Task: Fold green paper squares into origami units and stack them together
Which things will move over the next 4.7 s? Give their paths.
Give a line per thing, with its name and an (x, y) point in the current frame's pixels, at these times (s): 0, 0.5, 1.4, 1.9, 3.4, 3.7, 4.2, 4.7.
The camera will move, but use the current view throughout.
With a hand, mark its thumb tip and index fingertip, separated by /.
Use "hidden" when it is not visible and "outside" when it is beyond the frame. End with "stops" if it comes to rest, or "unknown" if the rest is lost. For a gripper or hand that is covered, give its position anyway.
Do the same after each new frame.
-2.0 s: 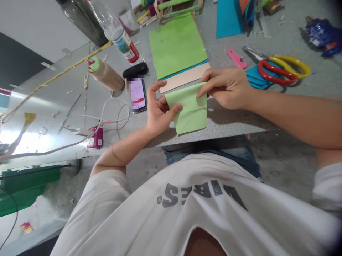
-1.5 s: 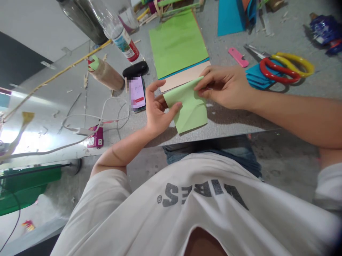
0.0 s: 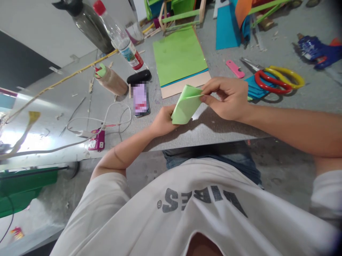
light green folded paper: (187, 105) (185, 118) (191, 124) (191, 121) (193, 116) (190, 114) (187, 103) (178, 78)
left hand: (189, 128)/(186, 115) (195, 127)/(197, 113) (188, 130)/(185, 113) (185, 121)/(182, 116) (191, 120)/(183, 120) (185, 113)/(179, 120) (178, 101)/(172, 112) (177, 93)/(173, 111)
right hand: (198, 100)/(199, 97) (193, 117)/(192, 110) (196, 116)/(191, 116) (196, 113)/(192, 113) (196, 107)/(194, 111) (196, 108)/(194, 109) (196, 100)/(205, 104) (194, 95)/(192, 99)

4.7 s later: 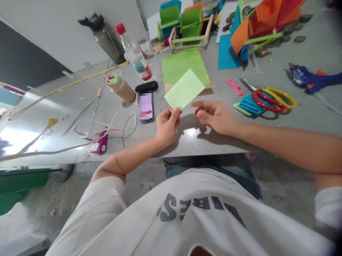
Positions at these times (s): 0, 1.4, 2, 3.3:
light green folded paper: (184, 90) (206, 113) (195, 116) (191, 105)
left hand: (183, 103)/(177, 119) (196, 120)/(188, 127) (189, 110)/(188, 121) (203, 106)/(175, 92)
right hand: (199, 106)/(196, 110) (194, 120)/(203, 122) (191, 132)/(198, 134) (191, 126)/(188, 113)

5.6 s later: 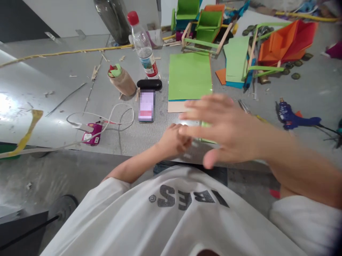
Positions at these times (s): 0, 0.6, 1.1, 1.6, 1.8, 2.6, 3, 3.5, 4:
left hand: (188, 136)/(188, 133) (139, 91)/(138, 90) (140, 91)/(147, 88) (140, 87)/(146, 81) (140, 88)/(143, 85) (146, 84)/(143, 89) (141, 87)/(143, 85) (139, 91)/(141, 86) (148, 79)/(141, 77)

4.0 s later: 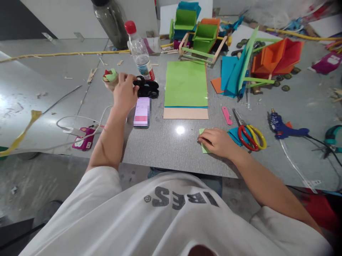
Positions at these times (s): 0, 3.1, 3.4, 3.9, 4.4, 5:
light green folded paper: (205, 139) (186, 126) (185, 119) (184, 121) (185, 128) (181, 135)
left hand: (144, 85)/(138, 82) (177, 119)/(175, 124) (174, 116)/(169, 115) (178, 124)/(170, 111) (173, 122)/(166, 108) (181, 136)/(180, 135)
right hand: (199, 139)/(198, 142) (203, 117)/(203, 108) (191, 127)/(197, 117) (197, 128)/(196, 126) (195, 137)/(191, 141) (199, 140)/(199, 142)

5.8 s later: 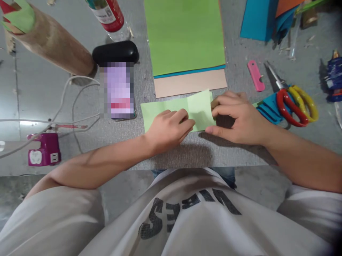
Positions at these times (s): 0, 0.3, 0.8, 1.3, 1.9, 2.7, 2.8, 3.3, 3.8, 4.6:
light green folded paper: (181, 113) (180, 112) (181, 112) (185, 113) (183, 114) (183, 113) (183, 113) (187, 113) stops
left hand: (190, 126)/(188, 126) (191, 129)/(189, 126) (190, 128)/(194, 131) (191, 130)/(195, 132) (188, 129)/(193, 130) (189, 131)/(194, 133) (189, 129)/(192, 131) (185, 121)/(185, 120) (183, 116)/(182, 118) (182, 114)/(180, 114)
right hand: (202, 125)/(213, 124) (202, 128)/(216, 129) (203, 128)/(206, 133) (201, 127)/(200, 128) (196, 123)/(192, 122) (193, 122)/(192, 119) (192, 122)/(193, 119) (192, 120)/(190, 112) (192, 122)/(190, 103) (199, 118)/(207, 113)

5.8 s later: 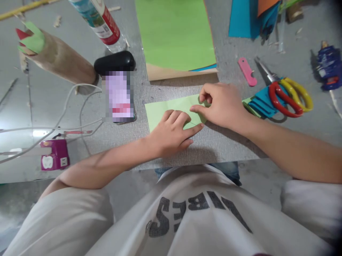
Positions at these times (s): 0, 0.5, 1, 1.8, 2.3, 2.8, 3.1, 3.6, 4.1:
light green folded paper: (179, 114) (182, 114) (186, 112) (186, 116) (186, 116) (183, 115) (181, 115) (185, 116) (180, 115)
left hand: (188, 137)/(201, 126) (190, 137)/(199, 130) (183, 116)/(184, 115) (127, 82)/(111, 70) (123, 77)/(108, 67) (126, 78)/(111, 68) (119, 71)/(106, 65) (126, 77)/(110, 68) (124, 80)/(108, 67)
right hand: (186, 106)/(197, 103) (193, 93)/(210, 101) (205, 126)/(210, 121) (193, 131)/(188, 122) (192, 131)/(188, 122) (192, 130)/(188, 122) (192, 130)/(187, 122) (193, 130)/(184, 120) (193, 130)/(185, 120)

